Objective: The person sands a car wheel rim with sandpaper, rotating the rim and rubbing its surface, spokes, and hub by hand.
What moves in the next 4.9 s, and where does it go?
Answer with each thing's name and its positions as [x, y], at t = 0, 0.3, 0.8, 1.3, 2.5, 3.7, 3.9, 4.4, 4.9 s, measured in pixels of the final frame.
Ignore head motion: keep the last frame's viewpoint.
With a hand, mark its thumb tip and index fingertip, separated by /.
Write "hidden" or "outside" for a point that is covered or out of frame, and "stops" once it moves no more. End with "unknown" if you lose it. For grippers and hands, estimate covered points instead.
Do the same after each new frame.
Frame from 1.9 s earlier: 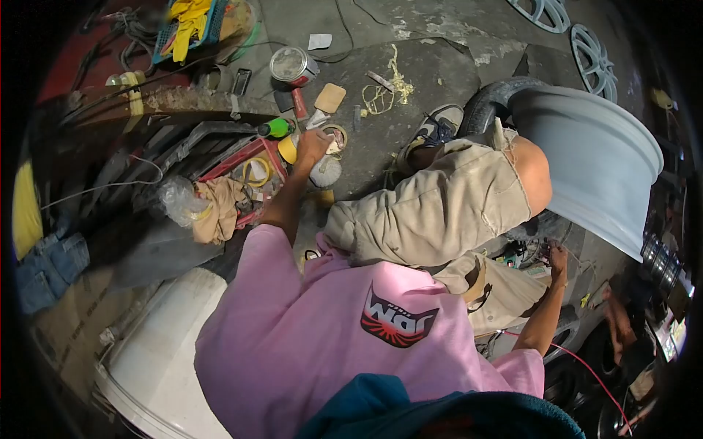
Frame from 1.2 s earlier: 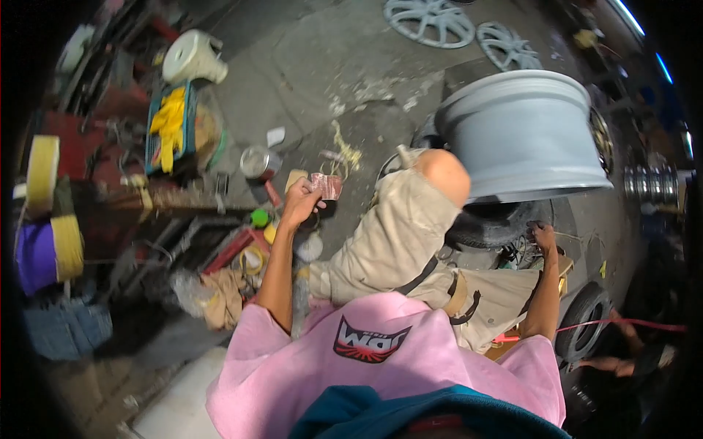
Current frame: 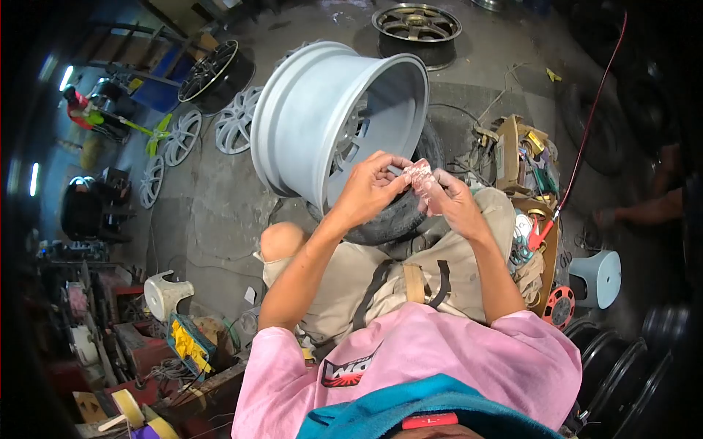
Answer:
reddish sandpaper piece: [421, 179] [405, 171] [349, 130] [329, 120] [323, 129] [325, 131] [325, 126] [338, 119] [329, 118]
gray primed wheel rim: [338, 126] [338, 126] [334, 130] [329, 129] [332, 122] [335, 115] [331, 115] [321, 118] [317, 117]
left hand: [409, 176]/[410, 171] [367, 121]/[363, 98] [330, 83]/[327, 71] [311, 79]/[308, 68] [310, 75]/[307, 64] [316, 76]/[316, 63] [315, 77]/[315, 63] [307, 78]/[305, 66] [303, 77]/[304, 66]
right hand: [429, 180]/[417, 181] [406, 179]/[406, 171] [354, 141]/[347, 129] [334, 130]/[327, 121] [322, 124]/[318, 128] [323, 126]/[320, 127] [324, 124]/[319, 129] [337, 129]/[333, 123] [338, 128]/[328, 121]

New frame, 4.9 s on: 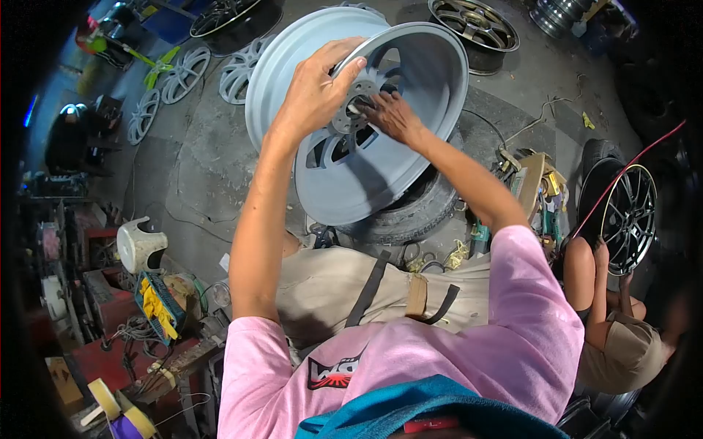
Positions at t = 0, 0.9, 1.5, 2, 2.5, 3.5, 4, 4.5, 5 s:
reddish sandpaper piece: [361, 103] [369, 113] [454, 155] [485, 176] [469, 182] [271, 242] [279, 309] [297, 304] hidden
rolled gray sandpaper piece: hidden hidden hidden hidden hidden hidden [262, 257] [257, 245] [239, 253]
gray primed wheel rim: [358, 110] [369, 113] [389, 141] [474, 202] [377, 124] [370, 120] stops
left hand: [364, 61]/[367, 45] [373, 68]/[375, 47] [414, 100]/[413, 77] [464, 216]/[478, 196] [350, 238]/[347, 210] [261, 287]/[264, 276] [266, 307]/[261, 306] [271, 251]/[266, 245] [243, 255]/[238, 253]
right hand: [370, 118]/[359, 106] [369, 120]/[365, 109] [458, 154]/[450, 161] [493, 191]/[493, 186] [477, 194]/[473, 198] [455, 229]/[455, 216] [453, 212]/[458, 207] [440, 238]/[444, 236] [421, 257]/[422, 251]

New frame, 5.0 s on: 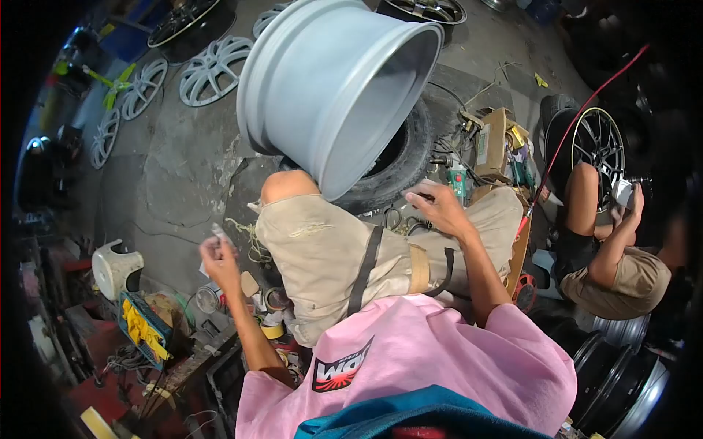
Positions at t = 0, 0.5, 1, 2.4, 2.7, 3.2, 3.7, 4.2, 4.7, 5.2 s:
rolled gray sandpaper piece: [221, 235] [487, 188] [503, 188] [426, 119] [373, 103] [323, 86] [330, 83] [333, 73] [334, 79] [352, 90]
gray primed wheel rim: [336, 93] [336, 93] [336, 93] [336, 88] [327, 85] stops
left hand: [225, 240]/[219, 239] [478, 193]/[471, 180] [500, 191]/[493, 183] [403, 58]/[398, 32] [360, 20]/[356, 8] [339, 10]/[334, 2] [343, 13]/[337, 4] [338, 11]/[335, 3] [343, 16]/[341, 4] [334, 11]/[331, 0]
right hand: [411, 197]/[411, 195] [482, 205]/[467, 187] [493, 198]/[493, 191] [423, 126]/[417, 115] [367, 115]/[366, 105] [324, 91]/[325, 93] [329, 86]/[329, 88] [332, 69]/[324, 71] [339, 86]/[337, 85] [354, 89]/[350, 98]

